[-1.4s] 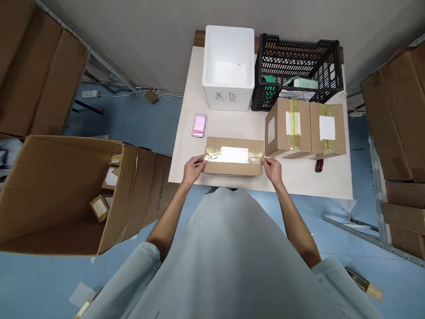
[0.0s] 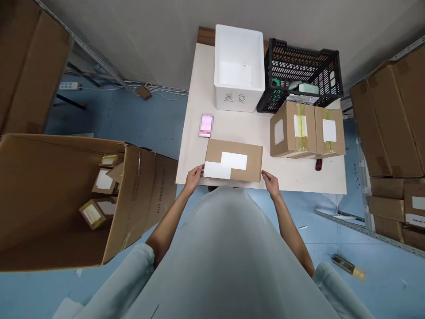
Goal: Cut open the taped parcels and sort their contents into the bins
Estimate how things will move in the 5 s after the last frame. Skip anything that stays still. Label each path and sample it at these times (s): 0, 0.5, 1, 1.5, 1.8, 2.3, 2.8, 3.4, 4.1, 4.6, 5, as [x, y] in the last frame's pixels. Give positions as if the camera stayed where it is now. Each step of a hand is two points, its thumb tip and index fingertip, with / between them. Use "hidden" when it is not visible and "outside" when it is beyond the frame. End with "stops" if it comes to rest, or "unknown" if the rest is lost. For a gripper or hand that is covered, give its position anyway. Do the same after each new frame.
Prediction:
long taped cardboard parcel: [233, 161] [236, 156] [235, 159] [239, 157] [247, 158] [238, 158] [212, 157] [231, 160] [245, 159] [250, 158] [250, 158]
cardboard parcel with yellow tape over label: [294, 129] [294, 129] [294, 129] [294, 129] [294, 129] [294, 129] [294, 129] [294, 129] [294, 129] [291, 128] [278, 125]
taped cardboard parcel with white label: [329, 131] [329, 131] [329, 131] [329, 131] [329, 131] [329, 131] [329, 131] [329, 131] [329, 131] [324, 130] [314, 127]
left hand: [203, 165]/[206, 165] [209, 168]/[209, 164] [211, 160]/[210, 155] [217, 166]/[216, 155] [239, 175]/[244, 163] [220, 171]/[219, 156] [184, 165]/[188, 161] [206, 160]/[207, 160] [242, 148]/[238, 143] [281, 137]/[279, 129] [268, 137]/[261, 128]
right hand: [261, 173]/[258, 172] [259, 173]/[259, 170] [261, 165]/[262, 163] [268, 163]/[267, 164] [280, 164]/[278, 168] [265, 161]/[267, 163] [226, 156]/[228, 154] [260, 162]/[259, 164] [302, 155]/[298, 154] [329, 144]/[328, 142] [321, 142]/[314, 141]

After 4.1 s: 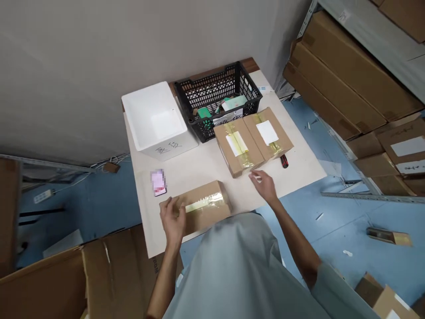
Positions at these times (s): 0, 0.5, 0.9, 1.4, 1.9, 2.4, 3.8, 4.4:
long taped cardboard parcel: [196, 208] [199, 206] [199, 206] [199, 206] [195, 209] [183, 218] stops
cardboard parcel with yellow tape over label: [238, 147] [234, 147] [220, 151] [223, 148] stops
taped cardboard parcel with white label: [268, 134] [264, 134] [252, 137] stops
red and black utility knife: [284, 161] [284, 161] [284, 161] [281, 154] [231, 162] [163, 189] [168, 224] [165, 225]
left hand: [183, 203]/[180, 197] [226, 164]/[222, 156] [213, 170]/[205, 163] [190, 200]/[179, 198] [173, 212]/[163, 207] [209, 250]/[207, 224] [173, 228]/[171, 209] [173, 228]/[171, 209]
right hand: [249, 175]/[249, 172] [277, 144]/[279, 139] [268, 146]/[265, 145] [279, 156]/[282, 153] [235, 168]/[233, 157] [176, 193]/[175, 183] [181, 220]/[175, 216] [180, 221]/[170, 219]

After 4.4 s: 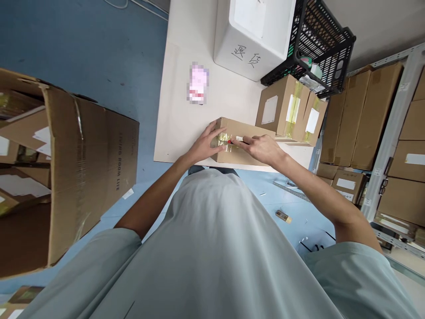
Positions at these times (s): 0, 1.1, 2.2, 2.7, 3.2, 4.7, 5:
red and black utility knife: [234, 141] [315, 148] [347, 146] [336, 147] [310, 149] [279, 153] [280, 149]
left hand: [226, 147]/[226, 128] [229, 142]/[221, 124] [230, 142]/[218, 125] [237, 143]/[228, 124] [221, 142]/[213, 124] [228, 125]/[229, 113] [227, 125]/[227, 113]
right hand: [249, 146]/[231, 138] [296, 155]/[279, 148] [285, 155]/[272, 146] [282, 151]/[270, 145] [262, 150]/[257, 149] [250, 162]/[250, 147] [235, 159]/[234, 144]

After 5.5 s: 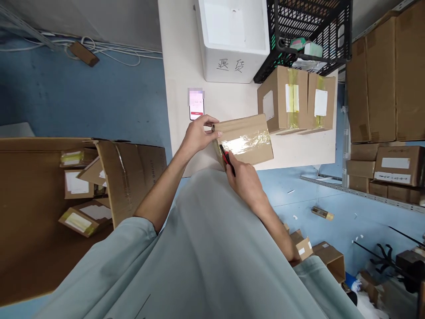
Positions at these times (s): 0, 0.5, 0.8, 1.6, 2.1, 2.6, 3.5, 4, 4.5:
long taped cardboard parcel: [244, 142] [243, 143] [246, 144] [240, 139] [240, 140] [240, 139] [240, 140] [227, 138] [223, 142]
red and black utility knife: [226, 159] [269, 155] [277, 153] [274, 150] [271, 149] [273, 152] [273, 161] [259, 144] [253, 141]
left hand: [219, 134]/[218, 124] [220, 132]/[220, 121] [236, 132]/[244, 121] [264, 148]/[272, 142] [263, 150]/[273, 142] [261, 149]/[270, 144] [258, 149]/[268, 142] [228, 157]/[225, 143] [218, 153]/[209, 145]
right hand: [229, 167]/[226, 155] [265, 162]/[267, 149] [275, 157]/[280, 147] [276, 155]/[275, 144] [272, 162]/[275, 145] [274, 164]/[277, 150] [279, 172]/[277, 157] [257, 142]/[256, 145] [253, 137]/[253, 143]

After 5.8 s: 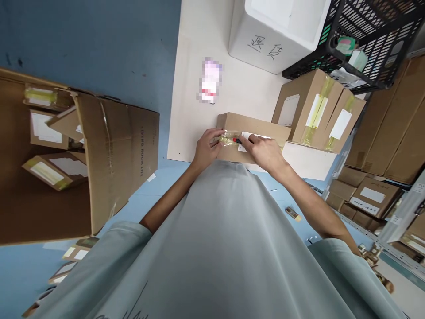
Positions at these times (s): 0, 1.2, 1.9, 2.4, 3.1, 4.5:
long taped cardboard parcel: [252, 140] [254, 141] [241, 135] [239, 135] [238, 138] [257, 141]
red and black utility knife: [238, 140] [279, 151] [272, 151] [271, 151] [274, 160] [244, 154]
left hand: [225, 141]/[225, 133] [240, 142]/[238, 127] [222, 138]/[217, 118] [213, 137]/[213, 120] [224, 154]/[230, 130] [239, 127]/[242, 115]
right hand: [252, 145]/[240, 137] [281, 152]/[275, 148] [276, 150]/[268, 149] [272, 146]/[269, 151] [277, 156]/[270, 156] [240, 158]/[242, 144]

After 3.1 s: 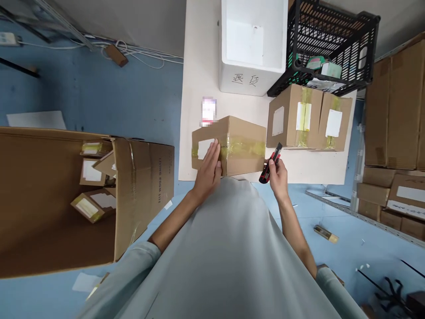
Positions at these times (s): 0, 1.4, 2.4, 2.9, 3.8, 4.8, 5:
long taped cardboard parcel: [229, 147] [249, 149] [249, 152] [251, 152] [256, 146] [252, 149] [252, 153]
red and black utility knife: [270, 164] [237, 161] [237, 171] [231, 176] [292, 159] [281, 152] [282, 158]
left hand: [219, 163]/[221, 142] [232, 140]/[233, 130] [230, 141]/[231, 133] [236, 139]/[233, 135] [279, 149]/[280, 144] [275, 150]/[277, 146] [274, 153]/[278, 150]
right hand: [271, 159]/[267, 161] [233, 164]/[236, 153] [238, 178]/[239, 162] [236, 189]/[237, 174] [293, 164]/[289, 155] [284, 161]/[283, 149] [285, 167]/[283, 155]

